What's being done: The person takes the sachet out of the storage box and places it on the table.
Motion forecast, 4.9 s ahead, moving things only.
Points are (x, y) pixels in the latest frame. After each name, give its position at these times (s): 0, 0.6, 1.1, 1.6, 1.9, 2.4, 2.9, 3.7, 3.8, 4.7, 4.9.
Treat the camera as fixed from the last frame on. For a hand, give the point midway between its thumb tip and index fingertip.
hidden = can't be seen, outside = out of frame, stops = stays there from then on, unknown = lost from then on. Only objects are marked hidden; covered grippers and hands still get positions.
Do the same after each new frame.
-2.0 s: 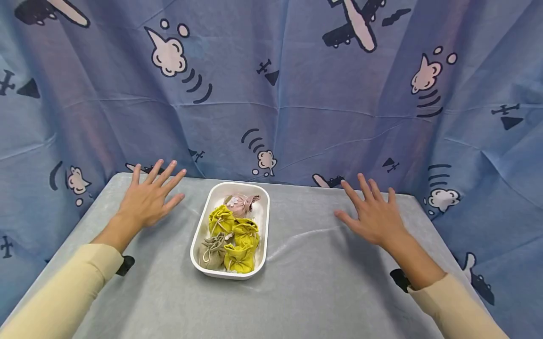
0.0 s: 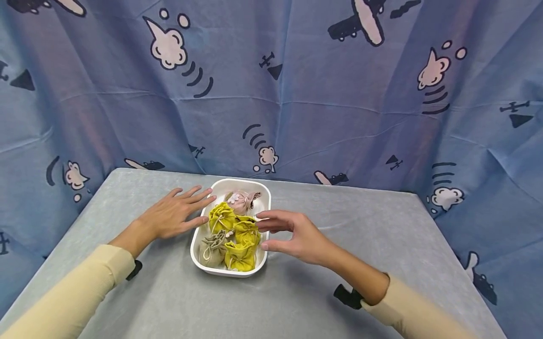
yellow drawstring sachet: (240, 257) (240, 257) (240, 257) (237, 257) (239, 258) (240, 255) (244, 248) (282, 213) (288, 209) (315, 212) (318, 214)
right hand: (268, 231) (250, 242) (242, 249) (240, 253) (242, 249) (245, 247) (253, 236) (289, 197) (295, 195) (324, 197) (327, 200)

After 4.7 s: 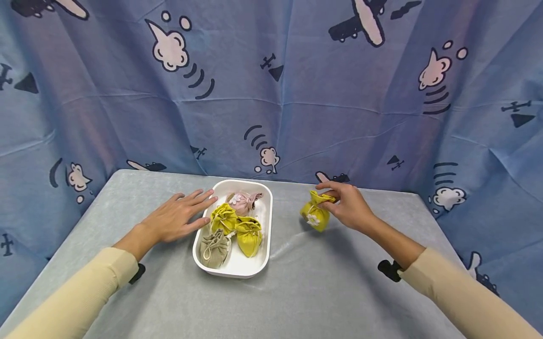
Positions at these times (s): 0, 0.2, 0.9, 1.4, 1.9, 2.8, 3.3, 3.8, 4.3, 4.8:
right hand: (326, 198) (329, 200) (328, 201) (305, 200) (272, 212) (231, 232) (223, 237) stops

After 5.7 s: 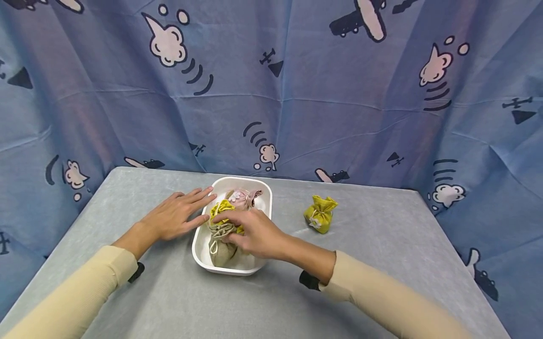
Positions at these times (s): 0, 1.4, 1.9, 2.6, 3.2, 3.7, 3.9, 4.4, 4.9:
beige drawstring sachet: (223, 246) (283, 197) (293, 197) (292, 212) (290, 206) stops
right hand: (227, 231) (289, 182) (300, 183) (300, 195) (292, 197) (269, 209) (262, 215) (252, 223) (250, 224)

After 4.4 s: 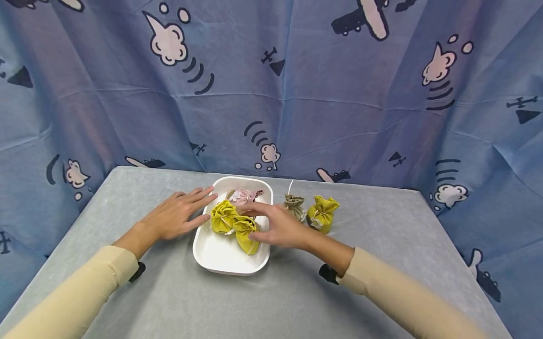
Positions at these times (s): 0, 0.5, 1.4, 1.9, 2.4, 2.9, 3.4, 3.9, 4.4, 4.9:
yellow drawstring sachet: (247, 234) (246, 235) (247, 236) (247, 237) (250, 232) (253, 228) (265, 227) (287, 227) (288, 233) (284, 235)
right hand: (253, 223) (251, 224) (255, 224) (255, 225) (254, 218) (257, 212) (273, 213) (293, 213) (293, 220) (290, 222)

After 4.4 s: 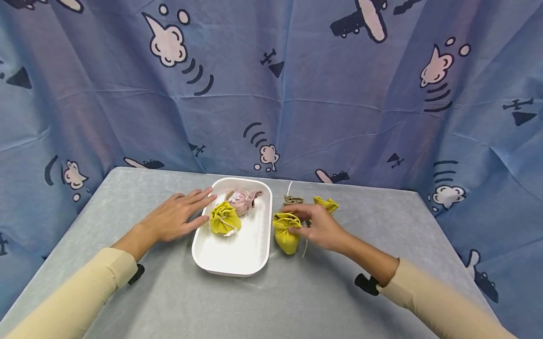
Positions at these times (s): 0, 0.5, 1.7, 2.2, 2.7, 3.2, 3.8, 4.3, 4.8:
right hand: (292, 221) (290, 223) (285, 217) (276, 207) (258, 203) (241, 207) (232, 209) (225, 210) (227, 211)

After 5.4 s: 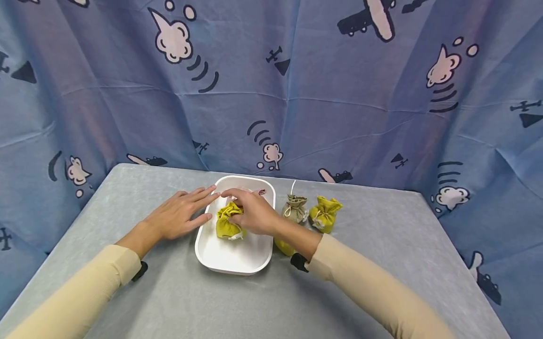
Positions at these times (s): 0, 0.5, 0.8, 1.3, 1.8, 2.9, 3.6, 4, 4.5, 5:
yellow drawstring sachet: (230, 222) (237, 212) (243, 207) (261, 201) (292, 200) (319, 223) (317, 232) stops
right hand: (234, 207) (240, 198) (248, 194) (266, 187) (297, 184) (325, 208) (323, 217) (319, 209) (306, 192) (283, 188)

